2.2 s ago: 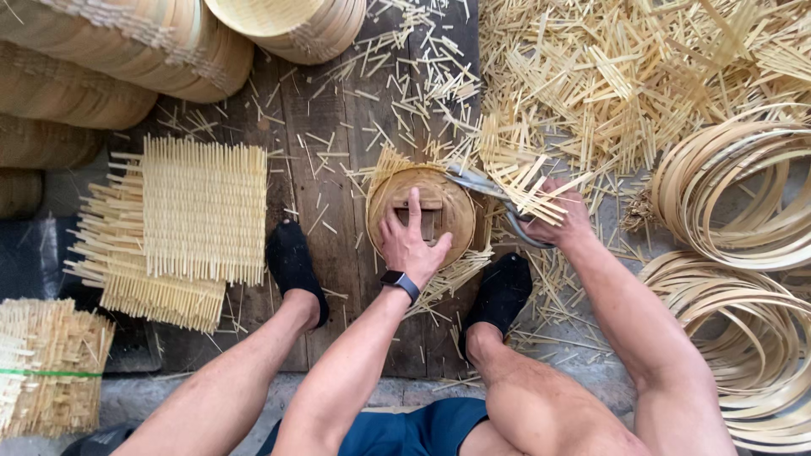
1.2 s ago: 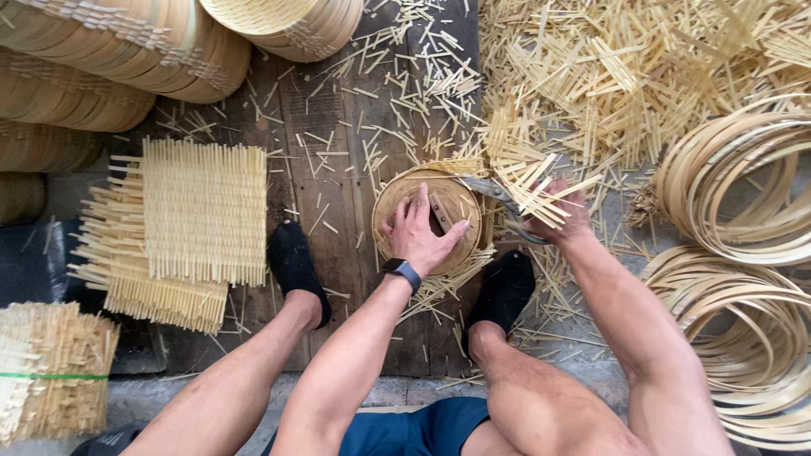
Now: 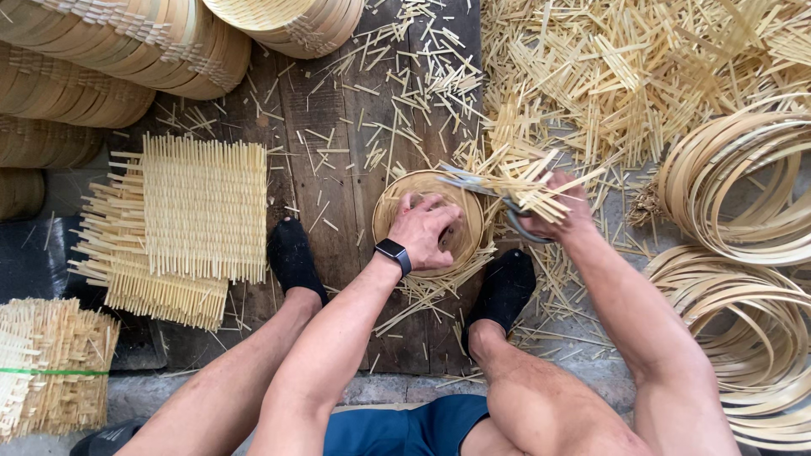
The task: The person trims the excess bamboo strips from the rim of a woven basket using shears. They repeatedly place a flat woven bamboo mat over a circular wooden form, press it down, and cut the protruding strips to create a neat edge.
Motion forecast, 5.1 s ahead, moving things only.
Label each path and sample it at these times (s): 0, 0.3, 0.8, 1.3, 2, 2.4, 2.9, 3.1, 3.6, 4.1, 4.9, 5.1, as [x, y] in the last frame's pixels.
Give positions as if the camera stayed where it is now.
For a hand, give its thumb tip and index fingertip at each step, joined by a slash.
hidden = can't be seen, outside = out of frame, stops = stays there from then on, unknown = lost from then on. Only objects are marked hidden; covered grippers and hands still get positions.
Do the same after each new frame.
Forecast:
metal shears: [502, 198] [501, 195] [596, 175] [616, 128] [563, 166] stops
round woven bamboo basket: [428, 223] [431, 225] [434, 234] [435, 229] [434, 234] [437, 233] [431, 232] [431, 235] [430, 217] [433, 215] [434, 211] [421, 197]
heap of bamboo offcuts: [621, 76] [621, 76] [630, 83] [662, 47] [710, 60] stops
left hand: [446, 257]/[459, 215] [445, 263]/[463, 224] [454, 231]/[456, 192] [454, 236]/[452, 205] [455, 193]/[450, 181] [457, 189]/[455, 180] [390, 205]/[384, 202] [393, 209]/[384, 204] [380, 222]/[388, 221] [397, 238]/[402, 241] [401, 242]/[404, 236] [388, 229]/[384, 212]
right hand: [521, 202]/[543, 196] [546, 169]/[528, 164] [580, 195]/[593, 201] [602, 146]/[633, 149] [495, 224]/[503, 212] [477, 222]/[484, 220] [475, 236]/[488, 236] [474, 238]/[486, 237] [478, 239]/[472, 238] [469, 245]/[465, 246] [471, 246]/[473, 242] [488, 223]/[509, 200]

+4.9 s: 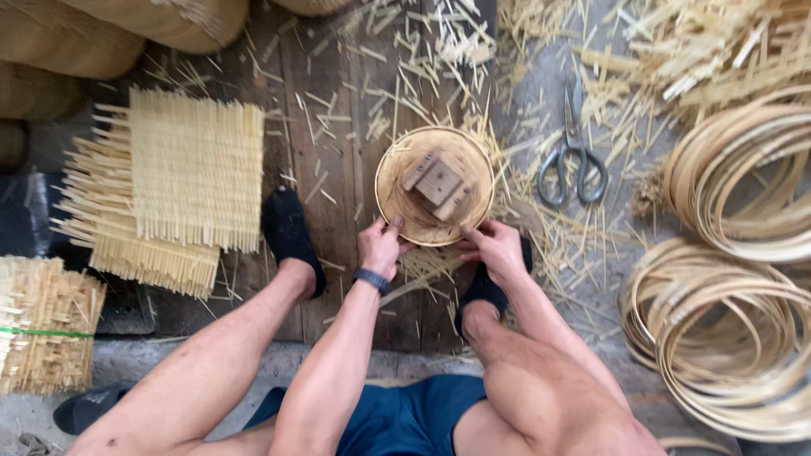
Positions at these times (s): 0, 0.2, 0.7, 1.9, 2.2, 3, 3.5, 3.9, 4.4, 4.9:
round wooden form with handle: [435, 185] [434, 181] [446, 197] [443, 171] [443, 170] [440, 185] [477, 205] [432, 185] stops
round woven bamboo basket: [435, 186] [423, 168] [452, 171] [451, 145] [452, 140] [351, 142] [375, 166] [410, 176] [410, 164] outside
left hand: [399, 216]/[403, 210] [387, 200]/[384, 182] [427, 175]/[428, 157] [406, 159]/[408, 144] [404, 145]/[405, 134] [272, 109]/[290, 114] [307, 120]/[326, 125] [366, 119]/[371, 116] [473, 194]/[469, 167] [327, 29]/[333, 29]
right hand: [471, 224]/[472, 220] [490, 198]/[514, 176] [448, 185]/[456, 160] [426, 196]/[466, 171] [427, 193]/[467, 165] [453, 209]/[451, 170] [495, 217]/[505, 201] [484, 210]/[486, 207] [484, 228]/[487, 230] [483, 229]/[486, 230]

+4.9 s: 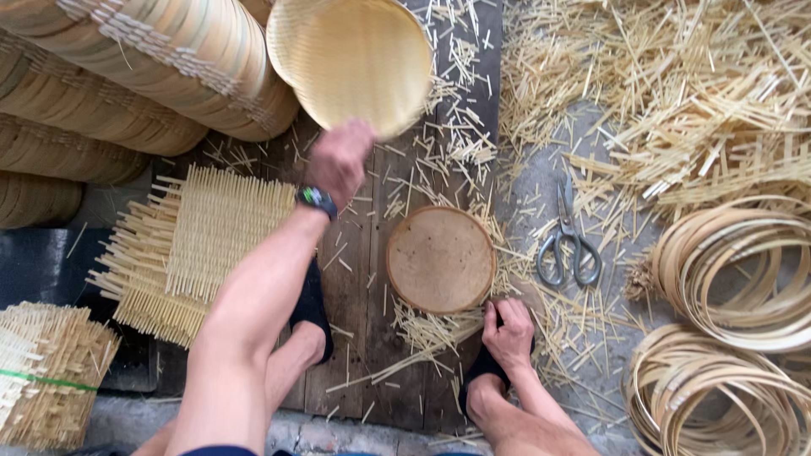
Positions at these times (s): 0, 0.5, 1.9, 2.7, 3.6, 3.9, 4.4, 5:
round woven bamboo basket: [360, 67] [331, 29] [327, 57] stops
square woven bamboo mat: [226, 234] [226, 234] [216, 247] [211, 249] [405, 260] [444, 263] [451, 254] [447, 252]
left hand: [364, 131]/[368, 131] [338, 90]/[351, 77] [270, 262]/[232, 244] [270, 287]/[231, 260] [360, 306]/[385, 297] [417, 327]/[426, 296] [395, 258]/[390, 245] [394, 255]/[367, 230]
right hand: [489, 306]/[492, 308] [490, 303]/[494, 306] [482, 313]/[488, 318] [482, 315]/[486, 320] [518, 282]/[504, 284] [496, 278]/[499, 264] [502, 271]/[505, 263] [675, 282]/[689, 280]

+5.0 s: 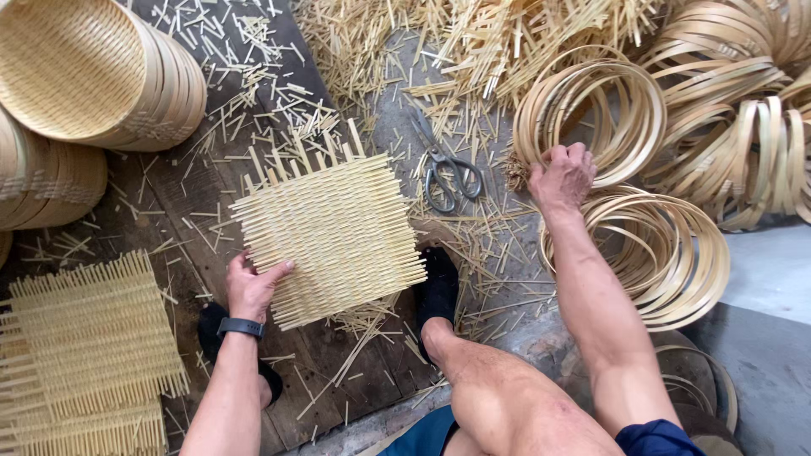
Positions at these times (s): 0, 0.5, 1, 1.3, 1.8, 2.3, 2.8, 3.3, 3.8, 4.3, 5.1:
thin bamboo hoop: hidden [592, 125] [331, 248] [328, 272] [308, 260] [302, 238] [341, 240] stops
left hand: [291, 262]/[256, 251] [223, 235]/[165, 232] [227, 222]/[263, 232] [215, 251]/[236, 271] [194, 264]/[233, 262] [215, 255]/[230, 250] [290, 257]/[282, 251] [294, 255]/[288, 248] [296, 254]/[288, 249] [299, 258]/[290, 255] [315, 188]/[315, 181]
right hand: [540, 163]/[549, 156] [557, 162]/[558, 161] [412, 284]/[409, 255] [362, 183]/[393, 230] [388, 185]/[391, 227] [370, 209]/[372, 204] [393, 222]/[394, 213] [396, 219]/[399, 212] [398, 221]/[401, 212] [400, 222]/[405, 212] [350, 286]/[310, 248]

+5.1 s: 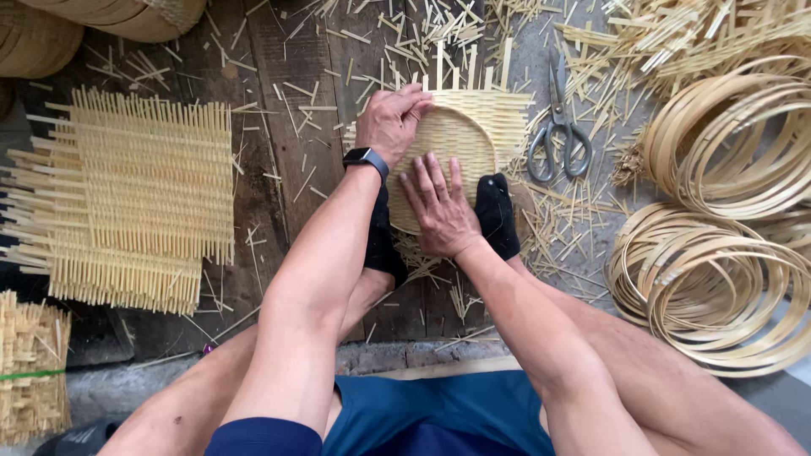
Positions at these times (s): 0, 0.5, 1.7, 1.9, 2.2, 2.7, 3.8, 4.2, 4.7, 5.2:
metal shears: [559, 122] [559, 122] [559, 122] [559, 122] [559, 122] [559, 122] [559, 122] [559, 122] [541, 150] [541, 173]
round wooden form with handle: hidden hidden hidden hidden hidden hidden hidden [432, 170] [421, 192] [412, 170]
square woven bamboo mat: [441, 155] [441, 155] [446, 150] [441, 161] [439, 166] [430, 171] [429, 176] [430, 167] [424, 193] [415, 170]
thin bamboo hoop: [437, 168] [440, 168] [441, 163] [441, 163] [439, 167] [430, 173] [429, 177] [430, 167] [421, 195] [412, 173]
left hand: [428, 105]/[428, 97] [428, 105]/[431, 95] [430, 92]/[429, 85] [436, 100]/[430, 99] [434, 92]/[425, 102] [428, 99]/[419, 109] [374, 136]/[364, 144] [438, 143]/[425, 111] [388, 237]/[399, 226] [439, 183]/[374, 148]
right hand: [419, 223]/[403, 169] [414, 210]/[404, 172] [434, 225]/[424, 171] [458, 102]/[459, 81] [466, 96]/[459, 105] [463, 97]/[458, 128] [399, 106]/[419, 105] [662, 161]/[673, 153] [534, 187]/[554, 174] [525, 203]/[535, 196]

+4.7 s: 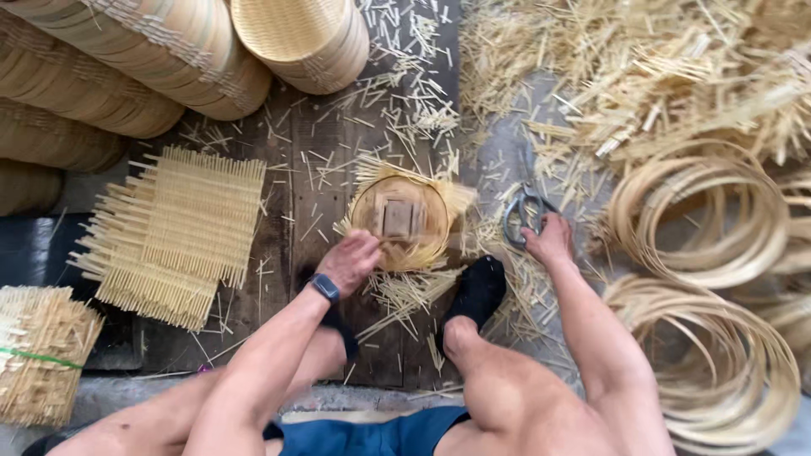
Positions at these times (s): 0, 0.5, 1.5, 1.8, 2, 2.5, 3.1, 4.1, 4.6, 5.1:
metal shears: [528, 198] [518, 213] [483, 210] [474, 203] [486, 204] [477, 199] [465, 191] stops
round wooden form with handle: [400, 219] [393, 200] [405, 196] [410, 203] [410, 202] [411, 204] [413, 200] [410, 200] [408, 206] [406, 210]
square woven bamboo mat: [403, 220] [396, 201] [407, 196] [410, 203] [410, 203] [410, 206] [411, 200] [407, 201] [406, 206] [405, 210]
thin bamboo hoop: [400, 222] [393, 203] [405, 197] [410, 204] [410, 203] [411, 205] [413, 201] [409, 201] [408, 208] [406, 212]
left hand: [370, 256]/[379, 246] [419, 214]/[365, 183] [418, 233]/[395, 166] [414, 242]/[407, 171] [409, 243]/[412, 174] [418, 236]/[426, 185] [407, 230]/[402, 174] [428, 221]/[375, 181] [416, 236]/[384, 174] [404, 250]/[404, 179]
right hand: [523, 231]/[543, 220] [505, 240]/[517, 235] [477, 230]/[504, 221] [484, 218]/[504, 208] [499, 218]/[515, 206] [490, 208]/[508, 199] [482, 209]/[498, 195] [479, 203]/[497, 192] [486, 204]/[496, 192] [486, 197]/[497, 189]

